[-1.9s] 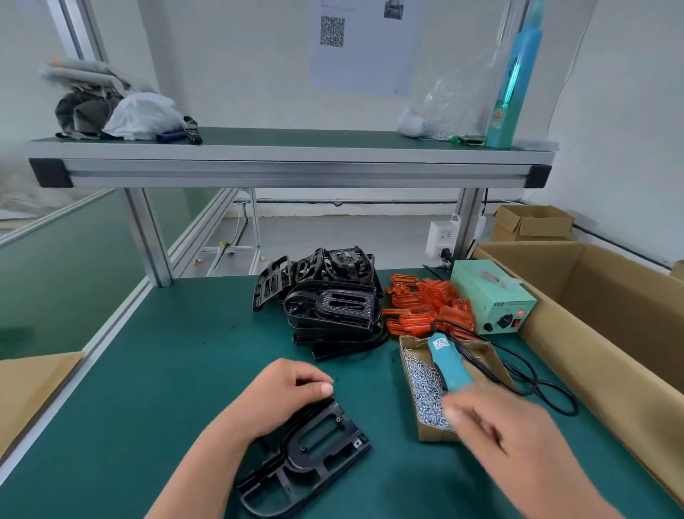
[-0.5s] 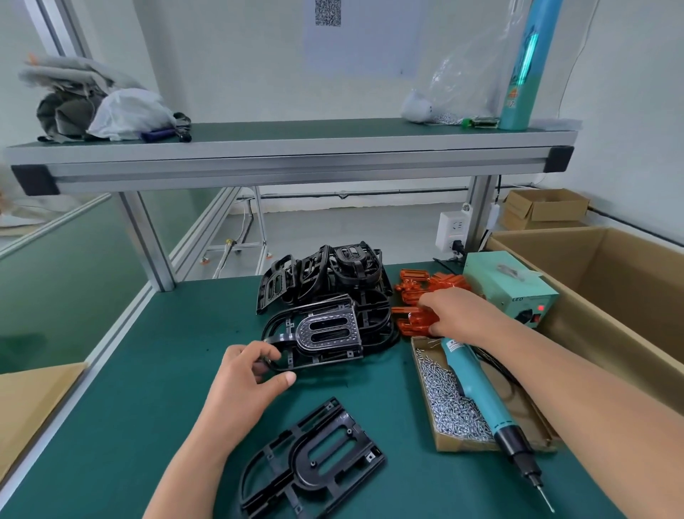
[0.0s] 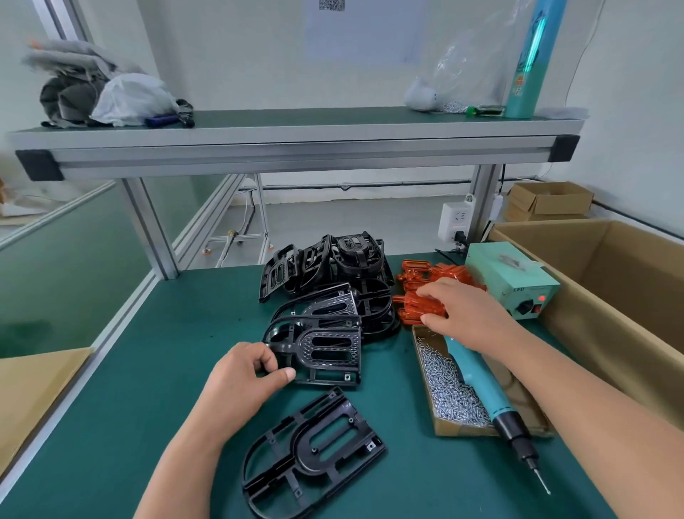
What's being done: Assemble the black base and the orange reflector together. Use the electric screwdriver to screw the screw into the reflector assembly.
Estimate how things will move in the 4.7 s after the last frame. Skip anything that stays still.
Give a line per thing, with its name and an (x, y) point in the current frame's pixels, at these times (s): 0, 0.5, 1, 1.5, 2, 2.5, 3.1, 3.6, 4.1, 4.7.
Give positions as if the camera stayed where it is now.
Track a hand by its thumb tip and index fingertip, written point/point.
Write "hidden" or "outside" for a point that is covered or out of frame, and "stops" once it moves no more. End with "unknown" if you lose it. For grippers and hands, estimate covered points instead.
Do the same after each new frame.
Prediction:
black plastic base: (312, 453) (312, 453) (312, 453) (312, 453) (312, 453) (312, 453) (312, 453) (312, 453) (339, 476) (346, 473)
orange reflector: (419, 307) (385, 367) (355, 421) (361, 423) (361, 409) (358, 404) (353, 459) (350, 460) (363, 455) (368, 457)
teal electric screwdriver: (489, 394) (489, 394) (489, 394) (489, 394) (489, 394) (489, 394) (489, 394) (489, 394) (484, 389) (528, 351)
left hand: (294, 370)/(267, 376) (286, 392)/(276, 397) (316, 415)/(325, 415) (334, 405)/(340, 398) (350, 417)/(366, 375) (344, 394)/(343, 394) (336, 444)/(339, 414) (339, 444)/(339, 416) (345, 443)/(349, 416) (365, 386)/(366, 379)
right hand: (421, 314)/(415, 291) (388, 383)/(379, 345) (362, 439)/(353, 392) (364, 439)/(355, 396) (374, 405)/(369, 361) (370, 403)/(357, 393) (358, 436)/(356, 434) (361, 448)/(357, 444) (471, 388)/(495, 359) (519, 352)/(505, 351)

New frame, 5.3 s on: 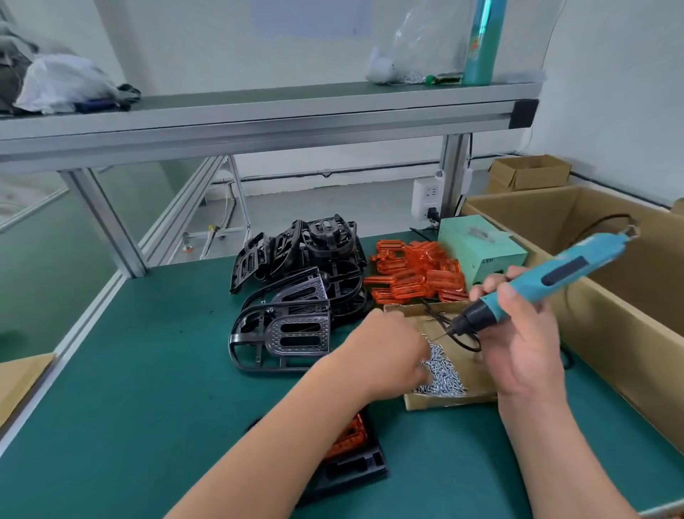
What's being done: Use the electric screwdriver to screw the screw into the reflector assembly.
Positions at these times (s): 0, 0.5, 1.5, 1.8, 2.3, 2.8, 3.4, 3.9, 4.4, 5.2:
teal electric screwdriver: (540, 282) (549, 291) (528, 295) (506, 296) (423, 279) (416, 288) (423, 286) (417, 289) (412, 292) (409, 298)
small silver screw: hidden hidden (426, 349) (348, 338) (303, 341) (335, 358) (340, 370) (345, 372) stops
left hand: (434, 371)/(420, 360) (428, 371)/(434, 369) (417, 351)/(421, 352) (351, 338)/(355, 336) (311, 342)/(307, 341) (326, 360)/(334, 358) (331, 373)/(336, 358) (338, 375)/(342, 365) (338, 376)/(342, 364) (328, 357)/(337, 361)
right hand: (496, 288)/(509, 276) (509, 292)/(522, 283) (502, 287)/(507, 285) (503, 279)/(482, 284) (412, 252)/(408, 260) (406, 265)/(400, 266) (416, 262)/(407, 257) (408, 264)/(402, 265) (400, 268)/(394, 268) (407, 268)/(394, 276)

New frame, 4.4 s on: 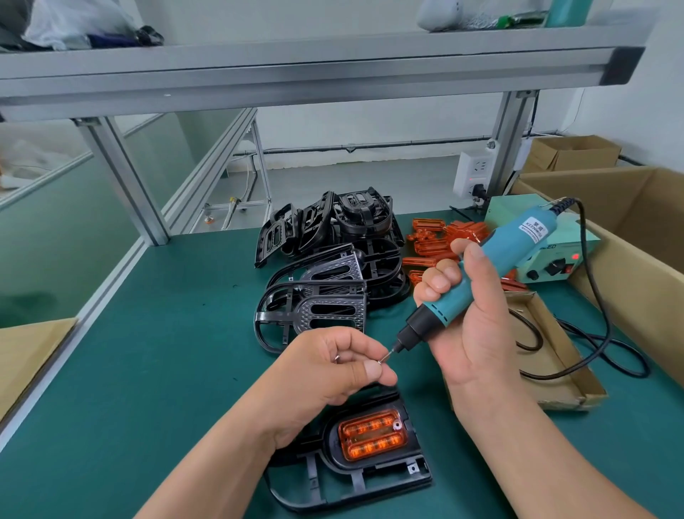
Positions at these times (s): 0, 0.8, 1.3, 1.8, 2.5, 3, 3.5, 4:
teal electric screwdriver: (477, 278) (469, 285) (449, 285) (439, 285) (427, 290) (419, 293) (414, 302) (464, 278)
small silver screw: (382, 362) (383, 366) (398, 411) (400, 420) stops
left hand: (378, 368)/(383, 355) (368, 346)/(378, 351) (370, 393)/(360, 369) (375, 416)/(360, 378) (375, 419)/(353, 390) (376, 418)/(355, 392) (375, 416)/(356, 389) (381, 398)/(360, 389)
right hand: (460, 248)/(451, 248) (466, 249)/(447, 258) (418, 267)/(412, 269) (407, 281)/(398, 278) (386, 316)/(377, 306) (372, 331)/(371, 322) (366, 340)/(360, 328) (424, 274)/(415, 268)

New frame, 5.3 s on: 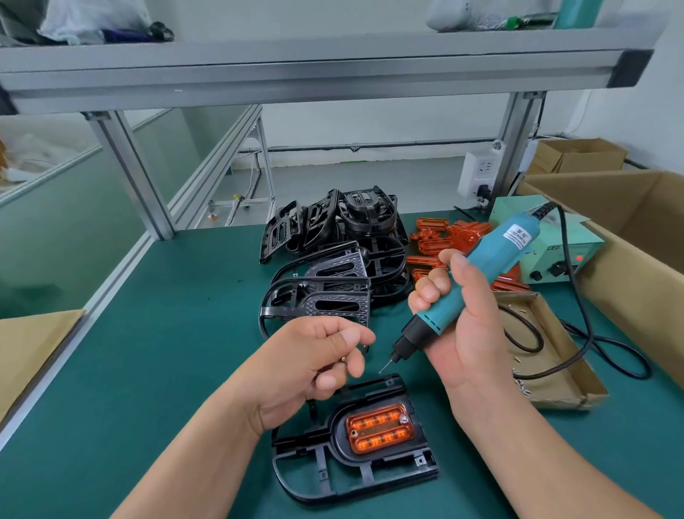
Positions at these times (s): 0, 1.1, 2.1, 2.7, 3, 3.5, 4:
teal electric screwdriver: (467, 286) (471, 283) (478, 282) (475, 279) (469, 284) (430, 291) (405, 300)
small silver screw: (358, 348) (373, 358) (378, 362) (380, 359) (381, 358) (362, 413) (355, 428)
left hand: (351, 337)/(369, 344) (367, 361)/(379, 356) (374, 367)/(384, 360) (372, 368)/(382, 353) (374, 364)/(383, 359) (353, 386)/(341, 384) (359, 399)/(344, 394)
right hand: (445, 258)/(440, 260) (454, 253)/(445, 255) (464, 250)/(453, 251) (459, 250)/(448, 252) (460, 251)/(444, 257) (400, 275)/(390, 276) (372, 298)/(364, 296)

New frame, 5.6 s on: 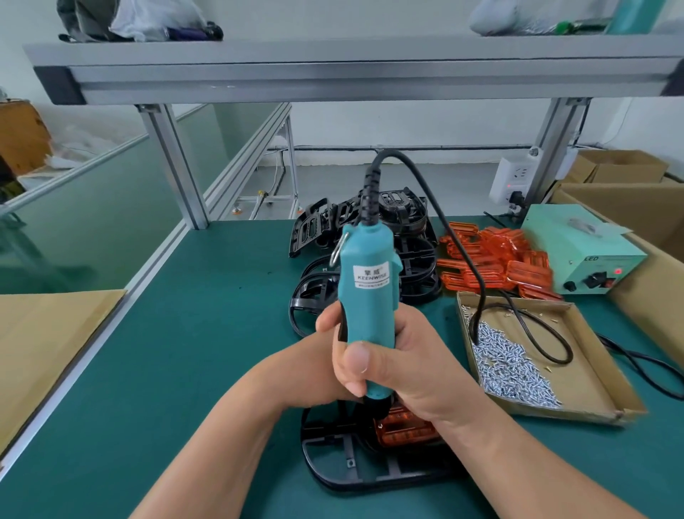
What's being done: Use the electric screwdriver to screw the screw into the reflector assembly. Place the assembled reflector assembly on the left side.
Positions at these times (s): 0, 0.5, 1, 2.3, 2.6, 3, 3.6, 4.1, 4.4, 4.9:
black plastic base: hidden hidden (381, 434) (243, 300) (245, 288) (237, 273) (225, 246) stops
black plastic base: (331, 305) (331, 305) (331, 305) (331, 305) (331, 305) (331, 305) (331, 305) (346, 308) (347, 311) (358, 354)
orange reflector: (406, 426) (406, 426) (406, 426) (248, 284) (254, 279) (257, 267) (242, 246) stops
teal electric screwdriver: hidden hidden (455, 275) (521, 276) (521, 274) (518, 274) (514, 272) (518, 274) (521, 274) (539, 269)

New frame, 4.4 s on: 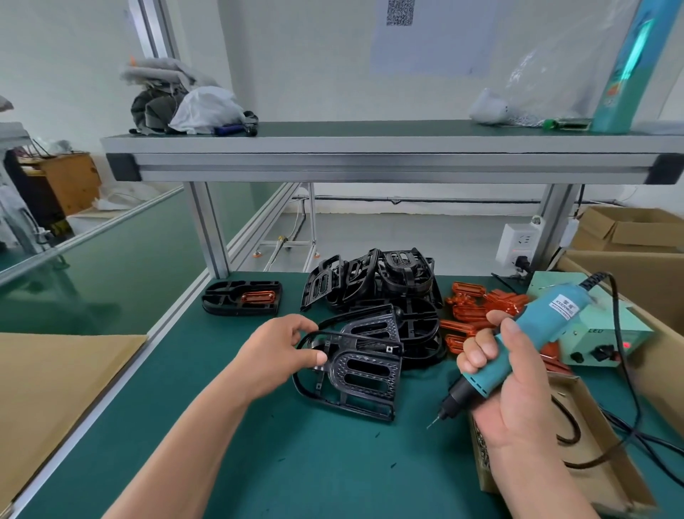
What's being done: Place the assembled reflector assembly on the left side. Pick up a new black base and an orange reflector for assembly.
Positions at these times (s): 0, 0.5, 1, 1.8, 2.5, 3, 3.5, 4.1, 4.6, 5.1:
black plastic base: (348, 373) (355, 420) (366, 468) (377, 481) stops
orange reflector: hidden hidden hidden hidden hidden (461, 364) (402, 439) (395, 424) (390, 424) (390, 427)
teal electric screwdriver: (515, 349) (534, 344) (595, 350) (626, 356) (620, 356) (618, 354) (594, 348) (590, 346) stops
left hand: (325, 356)/(318, 329) (316, 430)/(307, 398) (353, 518)/(322, 453) (476, 328)/(477, 342) (470, 332)/(482, 336) (437, 362)/(438, 367) (385, 439)/(383, 431) (376, 435)/(370, 436) (387, 432)/(367, 432) (402, 409)/(406, 368)
right hand: (497, 320)/(487, 316) (515, 316)/(507, 313) (587, 315)/(582, 318) (621, 321)/(610, 322) (614, 324)/(607, 321) (609, 319)/(602, 321) (583, 314)/(578, 317) (578, 316)/(572, 316) (577, 315)/(572, 315) (570, 315)/(566, 315)

